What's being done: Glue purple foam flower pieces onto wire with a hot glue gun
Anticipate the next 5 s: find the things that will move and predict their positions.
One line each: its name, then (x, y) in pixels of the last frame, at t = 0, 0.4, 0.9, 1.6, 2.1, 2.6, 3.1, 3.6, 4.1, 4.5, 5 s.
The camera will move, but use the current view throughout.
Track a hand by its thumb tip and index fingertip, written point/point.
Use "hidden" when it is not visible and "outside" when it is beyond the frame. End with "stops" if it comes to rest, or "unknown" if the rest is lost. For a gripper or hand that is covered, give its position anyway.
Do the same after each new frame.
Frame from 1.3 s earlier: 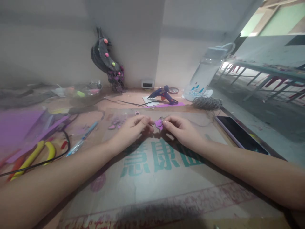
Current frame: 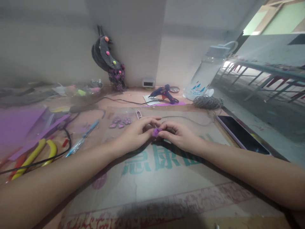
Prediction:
purple foam flower piece: (155, 132) (159, 125) (158, 125) (158, 128) (156, 128) (158, 127) (159, 131) (162, 134) (161, 135) (157, 128) (157, 129)
pink thread snips: (139, 115) (139, 115) (139, 115) (139, 115) (139, 115) (139, 115) (139, 115) (139, 115) (155, 116) (171, 118) (167, 130)
left hand: (156, 130)/(161, 128) (154, 124)/(152, 129) (151, 127)/(153, 131) (158, 126)/(157, 130) (156, 123)/(153, 134) (157, 125)/(155, 131) (158, 128)/(157, 134) (159, 132)/(159, 138) (160, 132)/(158, 138) (157, 124)/(154, 131) (157, 126)/(153, 132)
right hand: (157, 133)/(158, 137) (162, 123)/(160, 128) (162, 123)/(161, 128) (160, 127)/(161, 131) (159, 127)/(160, 131) (161, 126)/(159, 131) (161, 125)/(162, 130) (161, 123)/(151, 118) (149, 119)/(149, 117) (172, 122)/(169, 116) (167, 135)/(164, 126)

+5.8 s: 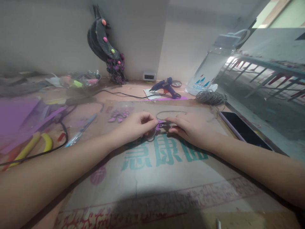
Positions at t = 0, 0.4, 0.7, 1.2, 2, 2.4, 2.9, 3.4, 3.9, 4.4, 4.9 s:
purple foam flower piece: (160, 126) (160, 126) (160, 126) (159, 123) (159, 123) (159, 124) (159, 123) (157, 119) (158, 120) (162, 124) (162, 124)
pink thread snips: (168, 125) (168, 126) (168, 127) (175, 131) (169, 125) (169, 125) (169, 125) (172, 127) (169, 142) stops
left hand: (160, 122)/(156, 129) (160, 122)/(156, 129) (161, 123)/(156, 130) (158, 120)/(154, 127) (157, 120)/(155, 127) (157, 120)/(154, 127) (158, 121)/(154, 127) (157, 115)/(151, 123) (159, 116)/(152, 124) (160, 121)/(158, 129) (159, 125)/(156, 132)
right hand: (169, 129)/(165, 120) (169, 130)/(165, 122) (169, 131)/(166, 123) (172, 137)/(168, 126) (169, 129)/(166, 121) (169, 129)/(166, 121) (169, 129)/(166, 122) (173, 133)/(167, 122) (171, 123)/(170, 128) (163, 123)/(163, 128) (165, 123)/(166, 130)

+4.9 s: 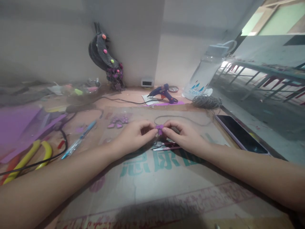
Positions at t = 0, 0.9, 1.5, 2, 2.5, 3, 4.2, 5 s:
purple foam flower piece: (160, 129) (158, 131) (160, 132) (154, 121) stops
left hand: (156, 130)/(154, 137) (155, 134)/(155, 139) (160, 131)/(157, 134) (154, 120)/(152, 126) (155, 120)/(154, 125) (153, 118)/(151, 123) stops
right hand: (162, 128)/(163, 135) (160, 131)/(161, 136) (162, 131)/(162, 135) (162, 145)/(164, 144) (159, 149)/(151, 121) (162, 143)/(152, 135) (195, 126)/(189, 120) (161, 99)/(162, 93)

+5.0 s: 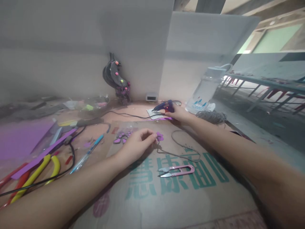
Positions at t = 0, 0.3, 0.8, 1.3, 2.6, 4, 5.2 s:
blue hot glue gun: (165, 106) (171, 104) (192, 140) (186, 142) stops
right hand: (165, 114)/(166, 108) (169, 110)/(169, 108) (181, 143)/(181, 142) (178, 147)/(180, 145) (177, 148)/(182, 148) (177, 148)/(181, 147) (178, 145)/(181, 145)

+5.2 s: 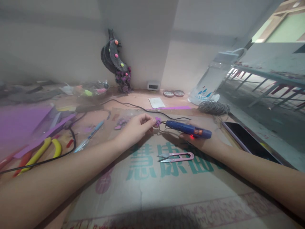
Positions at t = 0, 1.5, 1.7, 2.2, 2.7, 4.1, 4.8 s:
purple foam flower piece: (157, 122) (160, 123) (159, 123) (159, 123) (159, 122) (163, 134) (162, 126)
blue hot glue gun: (188, 130) (203, 98) (185, 90) (167, 95) stops
left hand: (158, 120)/(154, 125) (159, 121)/(156, 126) (159, 121)/(156, 126) (157, 121)/(155, 125) (158, 119)/(155, 124) (162, 132)/(161, 135) (162, 124)/(157, 131)
right hand: (180, 133)/(182, 133) (196, 105)/(192, 106) (180, 97)/(181, 95) (166, 100)/(170, 98) (159, 136)/(167, 132) (166, 130)/(165, 130) (170, 124)/(174, 129)

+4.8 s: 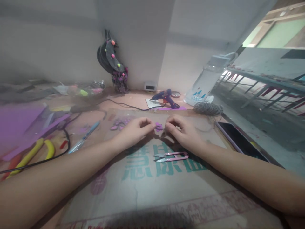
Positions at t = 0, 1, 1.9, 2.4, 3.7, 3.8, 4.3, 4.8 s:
left hand: (158, 124)/(153, 131) (157, 125)/(154, 130) (159, 131)/(158, 133) (158, 127)/(154, 132) (158, 127)/(159, 131) (158, 127)/(158, 132) (158, 129)/(158, 134) (156, 126)/(153, 131)
right hand: (166, 124)/(169, 129) (163, 130)/(154, 126) (163, 125)/(162, 125) (163, 124)/(162, 130) (162, 128)/(163, 134) (162, 128)/(162, 133) (161, 128)/(162, 135) (164, 122)/(164, 129)

